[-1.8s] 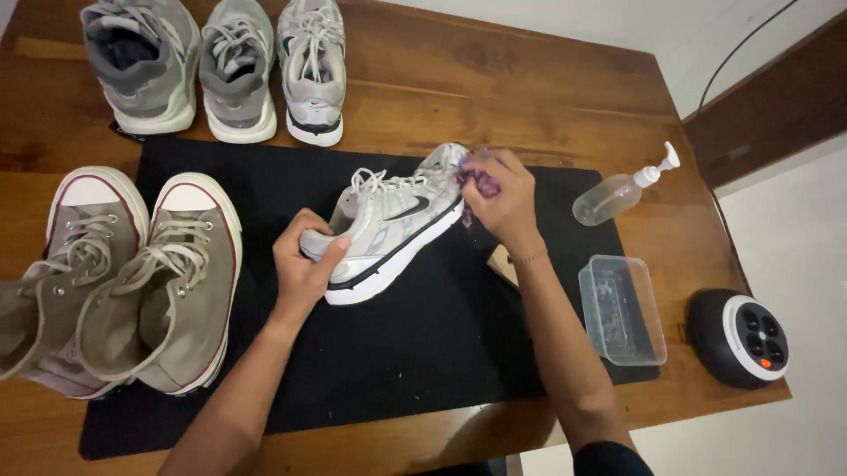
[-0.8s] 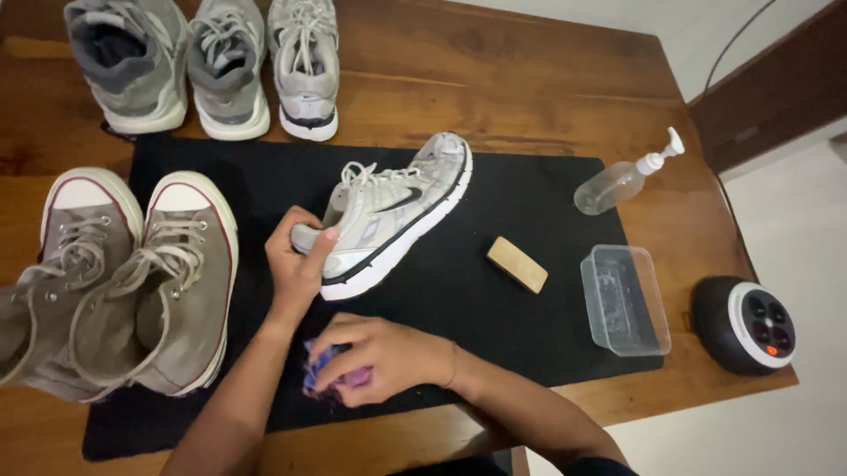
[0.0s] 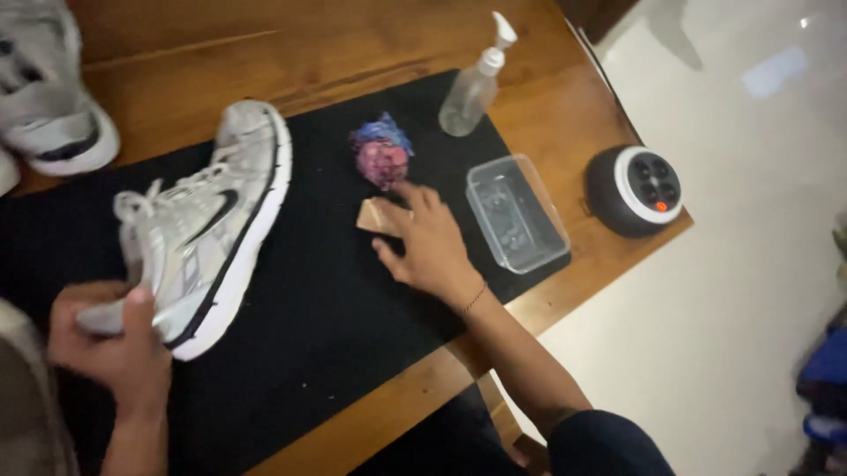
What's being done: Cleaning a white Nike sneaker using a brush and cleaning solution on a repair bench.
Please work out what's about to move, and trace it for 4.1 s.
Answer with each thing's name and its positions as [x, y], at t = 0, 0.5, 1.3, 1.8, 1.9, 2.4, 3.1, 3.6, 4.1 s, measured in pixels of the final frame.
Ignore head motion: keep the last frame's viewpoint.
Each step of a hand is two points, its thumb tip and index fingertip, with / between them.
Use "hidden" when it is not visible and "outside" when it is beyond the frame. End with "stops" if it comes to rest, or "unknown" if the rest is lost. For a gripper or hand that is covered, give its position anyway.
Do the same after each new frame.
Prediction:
white and silver Nike sneaker: [201, 235] [207, 217] [220, 221] [223, 219] [220, 221] [241, 220] stops
wooden shoe brush: [385, 218] [532, 195] [523, 234] [520, 211] [521, 209] [520, 216] [514, 217] [518, 194] [506, 186]
clear plastic tub: [516, 213] [516, 213] [510, 212] [523, 205] [524, 204] [527, 204] [534, 201] [532, 202] [520, 201]
left hand: [137, 286]/[120, 305] [213, 293]/[170, 310] [240, 303]/[193, 319] [240, 301]/[198, 316] [237, 310]/[199, 337] [248, 312]/[209, 297] [491, 246]/[493, 242] [495, 248]/[491, 248] [494, 251]/[493, 253]
right hand: [376, 242]/[375, 201] [533, 228]/[525, 169] [548, 244]/[509, 243] [533, 231]/[507, 206] [530, 233]/[508, 204] [515, 228]/[508, 217] [508, 240]/[504, 225] [509, 219]/[504, 200] [497, 209]/[490, 197]

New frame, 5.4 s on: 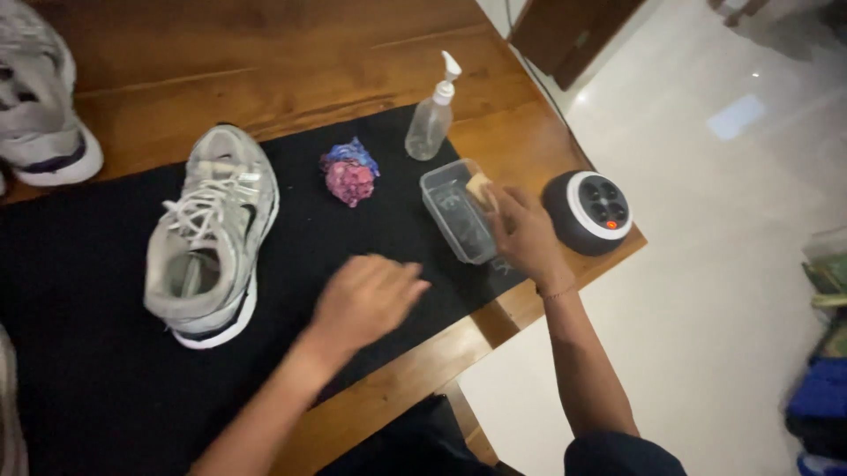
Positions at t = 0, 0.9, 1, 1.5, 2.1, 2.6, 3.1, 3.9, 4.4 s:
white and silver Nike sneaker: [212, 233] [239, 218] [241, 217] [245, 215] [247, 215] [246, 217] [242, 217] [217, 227] [218, 229]
wooden shoe brush: [484, 193] [326, 309] [313, 307] [297, 254] [290, 278] [302, 267] [313, 280] [294, 281] [293, 296]
left hand: [423, 284]/[417, 268] [281, 264]/[250, 271] [287, 254]/[273, 262] [274, 248]/[285, 255] [288, 251]/[299, 254] [283, 259]/[295, 263] [271, 264]/[288, 265] [229, 321]/[237, 301] [223, 328]/[238, 310]
right hand: [487, 213]/[485, 187] [330, 329]/[306, 305] [321, 327]/[296, 312] [296, 282]/[282, 268] [281, 336]/[262, 328] [303, 294]/[291, 281] [307, 302]/[313, 293] [301, 303]/[292, 263] [310, 317]/[296, 313]

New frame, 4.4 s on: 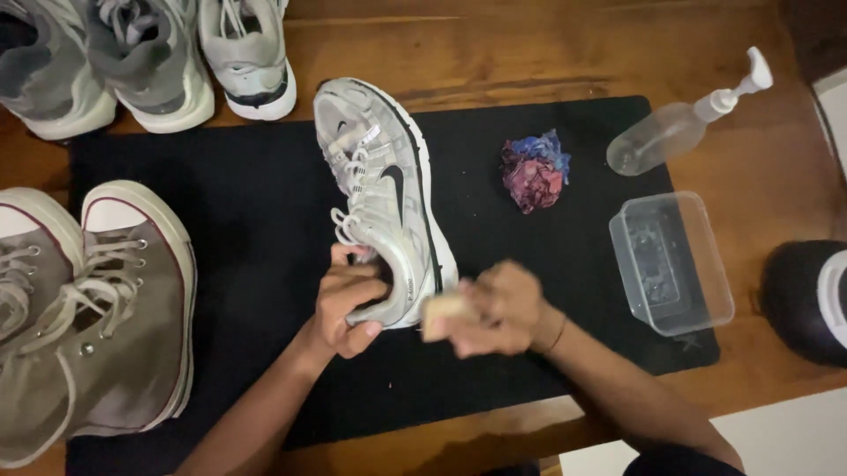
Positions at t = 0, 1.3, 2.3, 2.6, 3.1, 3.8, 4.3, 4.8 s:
wooden shoe brush: [449, 315] [418, 341] [455, 308] [444, 326] [429, 343] [457, 312] [424, 338] [421, 346]
left hand: [374, 331]/[386, 305] [386, 322]/[396, 296] [385, 324]/[395, 298] [383, 323]/[392, 297] [384, 322]/[398, 297] [390, 321]/[399, 295] [392, 307]/[397, 310] [394, 307]/[393, 312]
right hand: [461, 347]/[449, 337] [430, 367]/[413, 356] [462, 280]/[458, 260] [450, 351]/[434, 339] [433, 360]/[419, 359] [455, 334]/[443, 335] [429, 358]/[417, 358] [425, 365]/[415, 361]

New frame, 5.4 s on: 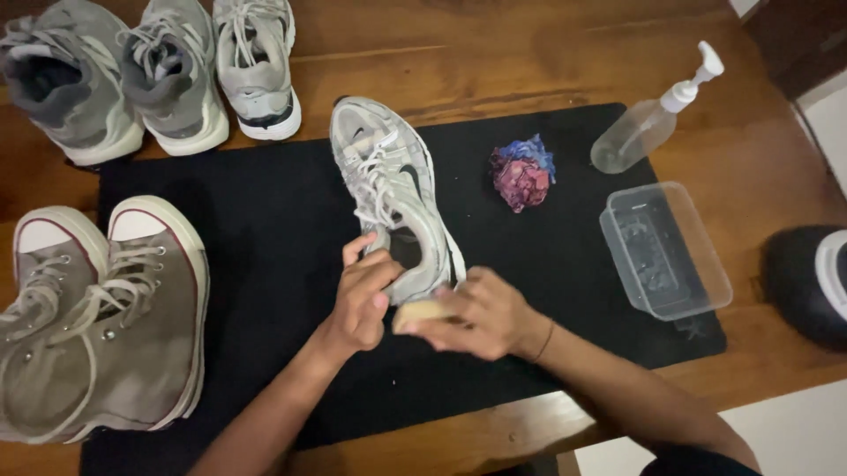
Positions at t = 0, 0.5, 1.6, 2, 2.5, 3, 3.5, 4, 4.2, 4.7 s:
white and silver Nike sneaker: [393, 198] [400, 197] [407, 200] [392, 243] [382, 268] [378, 263] [377, 251] [372, 239] [363, 232] [365, 229]
wooden shoe brush: [422, 316] [416, 314] [447, 302] [558, 208] [487, 283] [477, 286] [493, 238] [487, 230] [456, 254] [492, 217]
left hand: [377, 302]/[407, 289] [376, 311]/[416, 271] [405, 283]/[419, 250] [445, 270]/[418, 252] [467, 241]/[444, 266] [457, 221]/[436, 247] [457, 203]/[442, 232] [462, 184]/[440, 214] [459, 185]/[440, 212] [450, 179]/[436, 208]
right hand: [433, 340]/[416, 327] [428, 336]/[415, 328] [464, 328]/[452, 314] [578, 224]/[572, 189] [492, 314]/[478, 288] [471, 305]/[465, 294] [487, 264]/[490, 248] [503, 246]/[481, 239] [473, 262]/[446, 262] [514, 228]/[491, 224]

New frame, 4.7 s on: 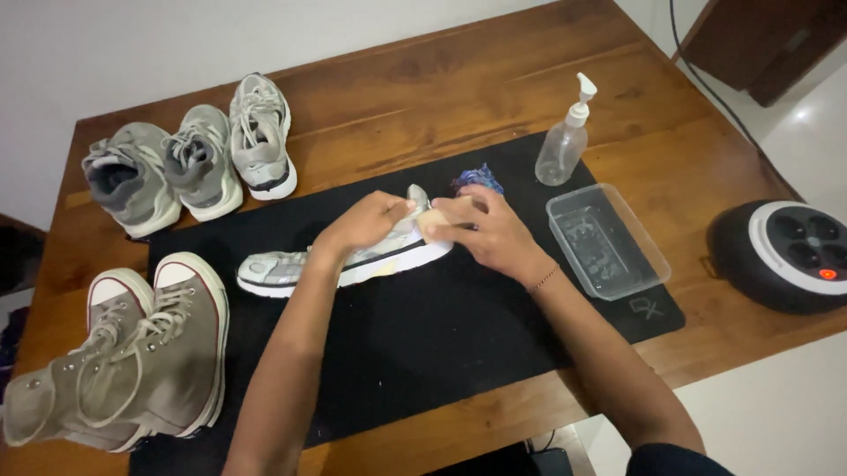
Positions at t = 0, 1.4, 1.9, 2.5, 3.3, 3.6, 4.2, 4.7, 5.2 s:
white and silver Nike sneaker: [344, 253] [350, 254] [348, 257] [357, 247] [351, 248] [353, 247] [355, 248] [346, 294] [356, 252]
wooden shoe brush: [434, 225] [450, 214] [479, 182] [442, 227] [413, 291] [441, 230] [409, 328] [459, 249] [410, 324]
left hand: [406, 204]/[400, 229] [406, 206]/[398, 232] [418, 216]/[406, 239] [413, 272]/[408, 264] [410, 247]/[390, 277] [409, 245]/[397, 274] [410, 261]/[403, 276] [432, 324]/[406, 350] [387, 299]/[367, 328]
right hand: [452, 231]/[435, 231] [465, 225]/[446, 221] [494, 202]/[479, 180] [459, 244]/[439, 223] [427, 304]/[417, 295] [443, 248]/[442, 231] [427, 336]/[414, 329] [455, 268]/[462, 238] [419, 337]/[399, 332]

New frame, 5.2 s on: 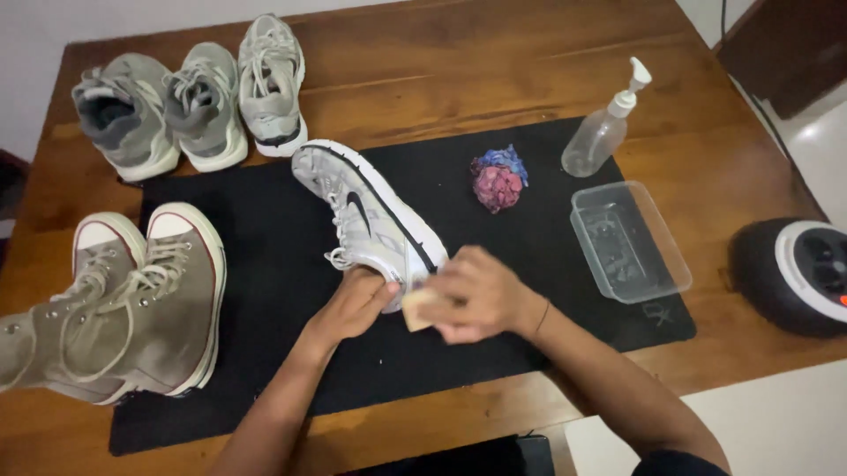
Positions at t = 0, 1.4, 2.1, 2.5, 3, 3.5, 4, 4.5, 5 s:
white and silver Nike sneaker: [371, 225] [365, 219] [346, 213] [365, 238] [367, 239] [371, 237] [373, 235] stops
wooden shoe brush: [425, 308] [427, 302] [431, 256] [404, 275] [421, 258] [418, 252] [398, 288] [360, 323] [374, 312]
left hand: [399, 277]/[374, 305] [408, 308]/[370, 302] [320, 247]/[303, 271] [335, 258]/[317, 278] [336, 259]/[316, 279] [334, 258]/[315, 278] [332, 258]/[315, 278] [340, 263]/[321, 280] [338, 261]/[320, 279]
right hand: [433, 322]/[413, 315] [441, 316]/[427, 309] [435, 272]/[425, 255] [406, 296]/[407, 289] [425, 275]/[418, 268] [420, 269]/[414, 263] [411, 305]/[396, 299] [365, 354]/[345, 360] [384, 319]/[366, 337]

